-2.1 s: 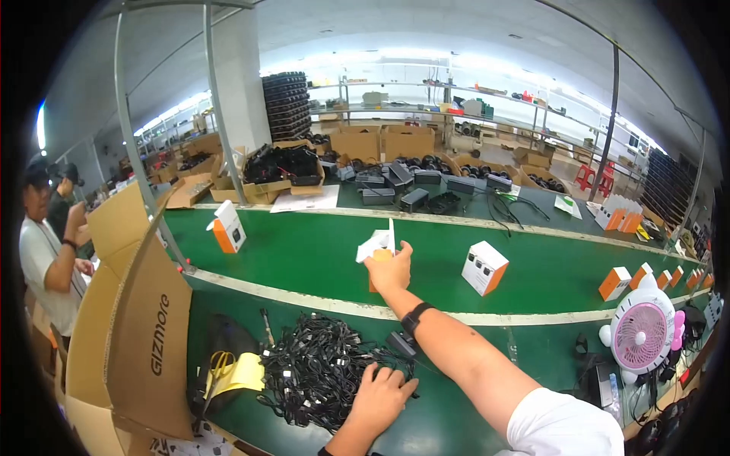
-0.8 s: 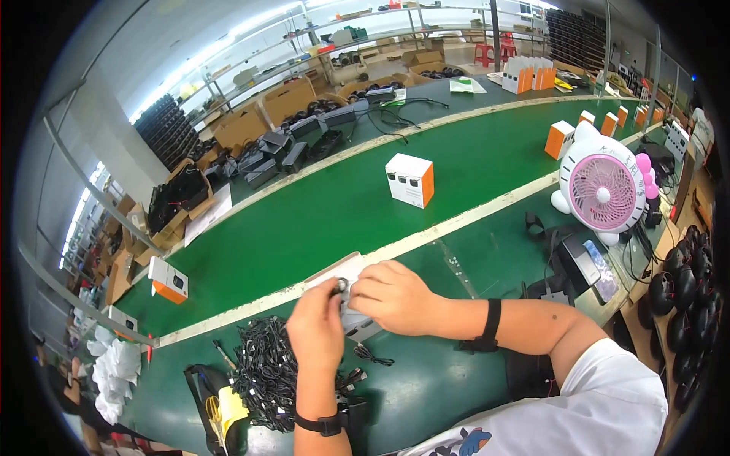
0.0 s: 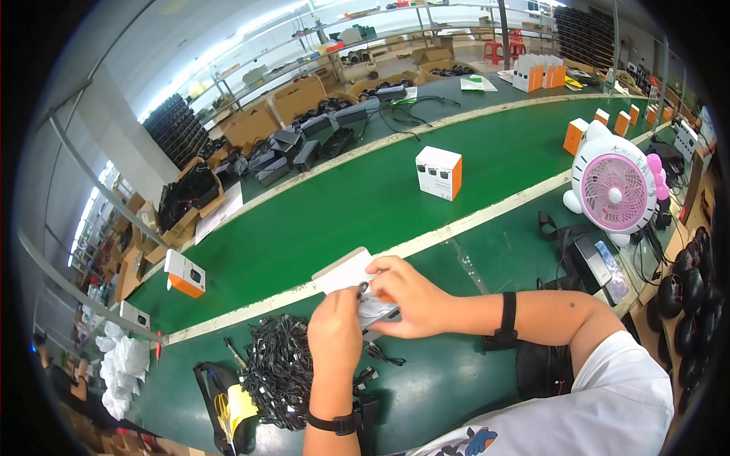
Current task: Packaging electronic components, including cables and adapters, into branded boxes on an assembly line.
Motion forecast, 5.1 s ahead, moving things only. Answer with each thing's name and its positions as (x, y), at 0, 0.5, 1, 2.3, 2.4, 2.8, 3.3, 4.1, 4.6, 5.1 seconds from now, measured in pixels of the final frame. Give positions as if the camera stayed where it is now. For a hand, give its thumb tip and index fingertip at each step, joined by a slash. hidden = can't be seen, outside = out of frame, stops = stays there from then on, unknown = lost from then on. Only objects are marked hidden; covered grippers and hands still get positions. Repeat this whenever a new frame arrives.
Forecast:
white and orange product box: (363, 301) (365, 309) (390, 311) (399, 173) (406, 170) (446, 152) stops
white and orange product box: (185, 275) (185, 275) (185, 275) (185, 275) (185, 275) (185, 275) (229, 257) (344, 278) (355, 309) (356, 308)
coiled black USB cable: (363, 291) (353, 306) hidden hidden hidden hidden hidden hidden hidden hidden
coiled black USB cable: (384, 355) (384, 355) (384, 355) (440, 360) (435, 361) hidden hidden hidden (398, 362) (339, 312)
left hand: (354, 302)/(354, 291) (326, 308)/(315, 294) (379, 324)/(378, 305) (441, 362)/(436, 356) (442, 359)/(436, 353) (465, 352)/(459, 341) (463, 355)/(456, 351) (452, 369)/(451, 358) (396, 368)/(397, 361) (334, 313)/(329, 309)
right hand: (376, 322)/(375, 290) (375, 294)/(384, 280) (394, 287)/(380, 287) (387, 179)/(374, 159) (400, 170)/(386, 149) (318, 226)/(299, 190) (227, 269)/(208, 238) (355, 245)/(359, 246) (356, 304)/(364, 290) (356, 303)/(350, 295)

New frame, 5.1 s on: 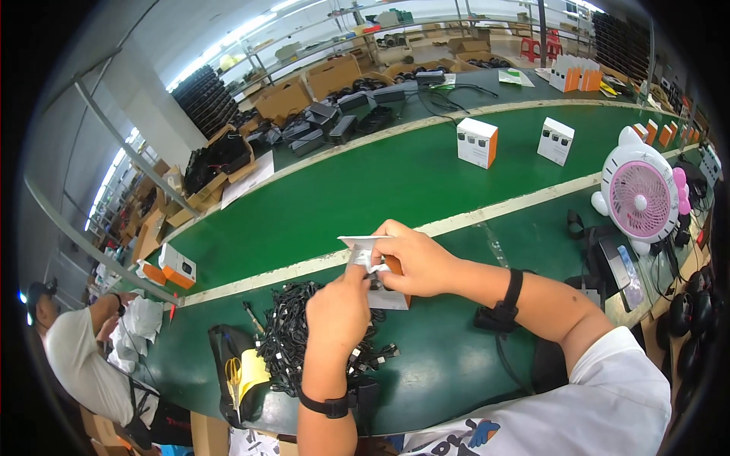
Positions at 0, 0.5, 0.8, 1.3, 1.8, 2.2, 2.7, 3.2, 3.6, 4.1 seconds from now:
white and orange product box: (384, 279) (404, 268) (401, 267) (390, 285) (390, 287) (402, 283) (407, 281) (423, 276) (423, 286) (420, 284)
coiled black USB cable: (372, 278) (386, 258) (383, 265) hidden hidden hidden hidden hidden hidden hidden
left hand: (363, 281)/(358, 277) (376, 269)/(374, 263) (376, 283)/(374, 274) (370, 284)/(361, 269) (365, 275)/(359, 266) (382, 286)/(384, 264) (400, 302)/(398, 275) (382, 296)/(384, 278) (382, 301)/(383, 285) (380, 293)/(371, 286)
right hand: (387, 273)/(381, 265) (389, 270)/(391, 228) (389, 272)/(393, 232) (390, 281)/(390, 258) (384, 274)/(375, 265) (388, 265)/(397, 260) (429, 284)/(421, 271) (417, 292)/(412, 271) (426, 292)/(415, 279) unknown

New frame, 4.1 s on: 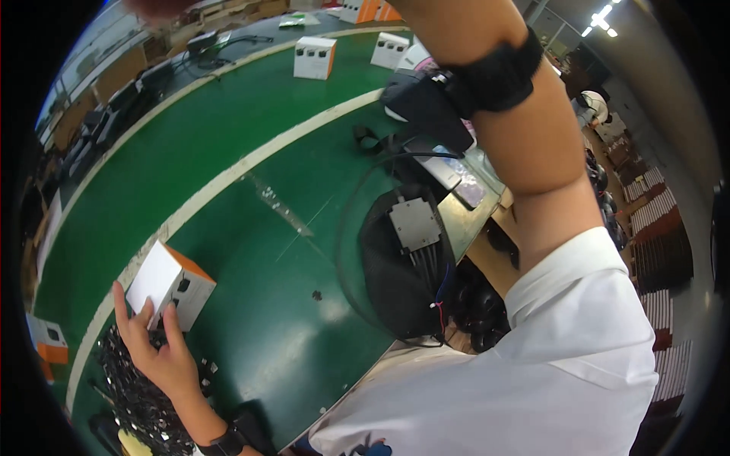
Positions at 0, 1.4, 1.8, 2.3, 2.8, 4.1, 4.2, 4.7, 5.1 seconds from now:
white and orange product box: (169, 287) (136, 186) (210, 124) stops
white and orange product box: (48, 340) (48, 340) (48, 340) (48, 340) (48, 340) (62, 285) (60, 282) (72, 261) (154, 318)
coiled black USB cable: hidden hidden hidden (165, 298) (155, 278) (58, 282) (55, 277) (131, 229) (109, 357)
left hand: (160, 311)/(147, 308) (147, 199)/(135, 171) (166, 277)/(152, 270) (165, 319)/(148, 313) (155, 296)/(142, 295) (64, 297)/(57, 292) (64, 295)/(57, 291) (117, 249)/(110, 247) (109, 372)/(116, 351)

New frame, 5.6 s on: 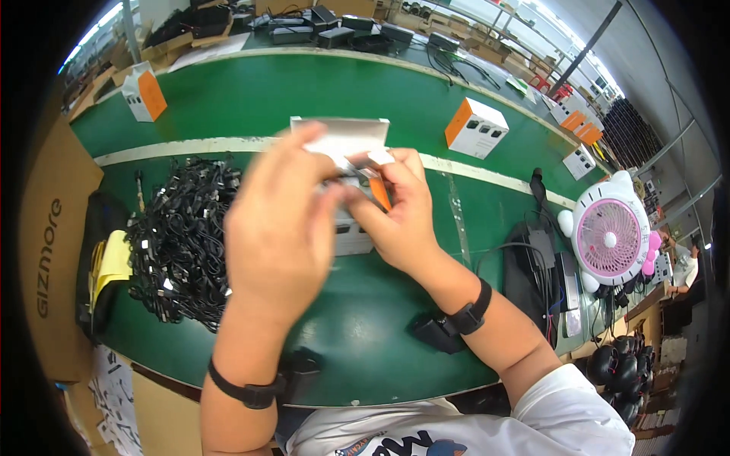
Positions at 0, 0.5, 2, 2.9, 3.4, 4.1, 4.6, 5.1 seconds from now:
white and orange product box: (348, 199) (333, 201) (316, 213) (353, 206) (384, 96) (420, 104) stops
white and orange product box: (144, 92) (144, 92) (144, 92) (144, 92) (144, 92) (168, 94) (179, 130) (270, 154)
coiled black USB cable: (348, 177) (331, 174) hidden hidden hidden hidden hidden hidden
coiled black USB cable: hidden hidden hidden hidden hidden hidden (380, 249) (366, 229)
left hand: (325, 184)/(322, 166) (308, 197)/(316, 168) (307, 205)/(305, 178) (292, 205)/(267, 164) (300, 275)/(284, 245) (324, 259)/(324, 251) (359, 261)/(355, 248) (360, 246)/(356, 221)
right hand: (347, 197)/(358, 160) (335, 198)/(345, 159) (346, 181)/(393, 132) (346, 234)/(323, 169) (380, 100)/(386, 71) (203, 85)/(245, 57) (318, 129)/(314, 98) (339, 190)/(328, 168)

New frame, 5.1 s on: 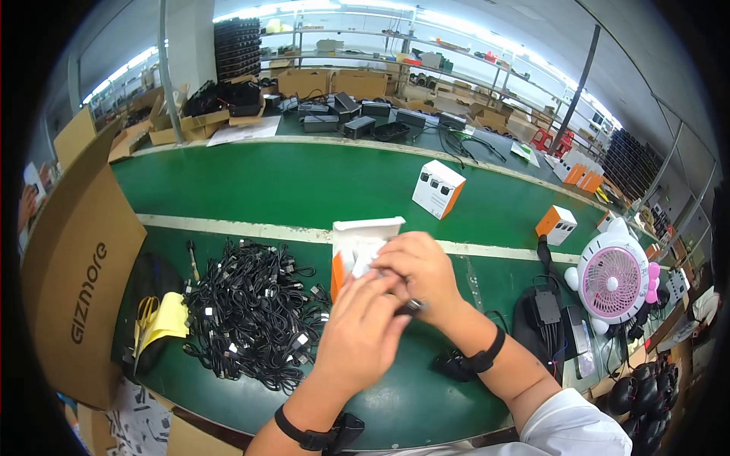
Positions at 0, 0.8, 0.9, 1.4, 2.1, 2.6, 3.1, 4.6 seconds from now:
white and orange product box: (359, 262) (387, 273) (385, 272) (376, 273) (368, 274) (379, 278) (380, 275) (456, 193)
coiled black USB cable: (411, 307) (371, 263) (371, 261) (365, 260) (337, 261) hidden hidden hidden
left hand: (405, 319)/(404, 301) (352, 271)/(348, 263) (354, 274)/(350, 265) (346, 276)/(342, 264) (309, 241)/(301, 227) (361, 286)/(363, 260) (386, 310)/(354, 239) (355, 270)/(354, 258)
right hand: (386, 276)/(379, 260) (370, 282)/(384, 247) (372, 278)/(390, 240) (369, 278)/(367, 249) (365, 276)/(365, 256) (375, 261)/(380, 231) (383, 269)/(371, 231) (357, 251)/(356, 242)

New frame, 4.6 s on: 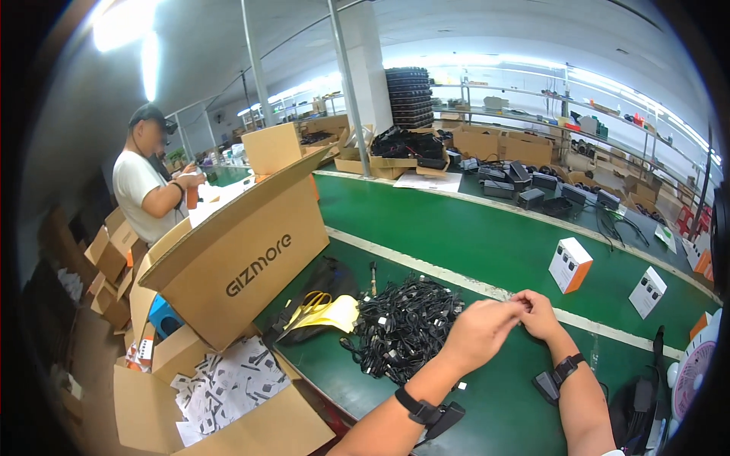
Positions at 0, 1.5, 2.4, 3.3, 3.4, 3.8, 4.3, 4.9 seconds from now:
left hand: (511, 321)/(513, 311) (500, 340)/(497, 328) (532, 407)/outside (474, 451)/(526, 449) (479, 453)/(531, 447) (511, 435)/(561, 417) (539, 375)/(573, 348) (565, 411)/(593, 359)
right hand: (511, 310)/(512, 302) (601, 386)/(619, 357) (648, 371)/(644, 358) (622, 388)/(622, 361) (621, 387)/(620, 361) (626, 381)/(620, 356) (626, 342)/(611, 322) unknown

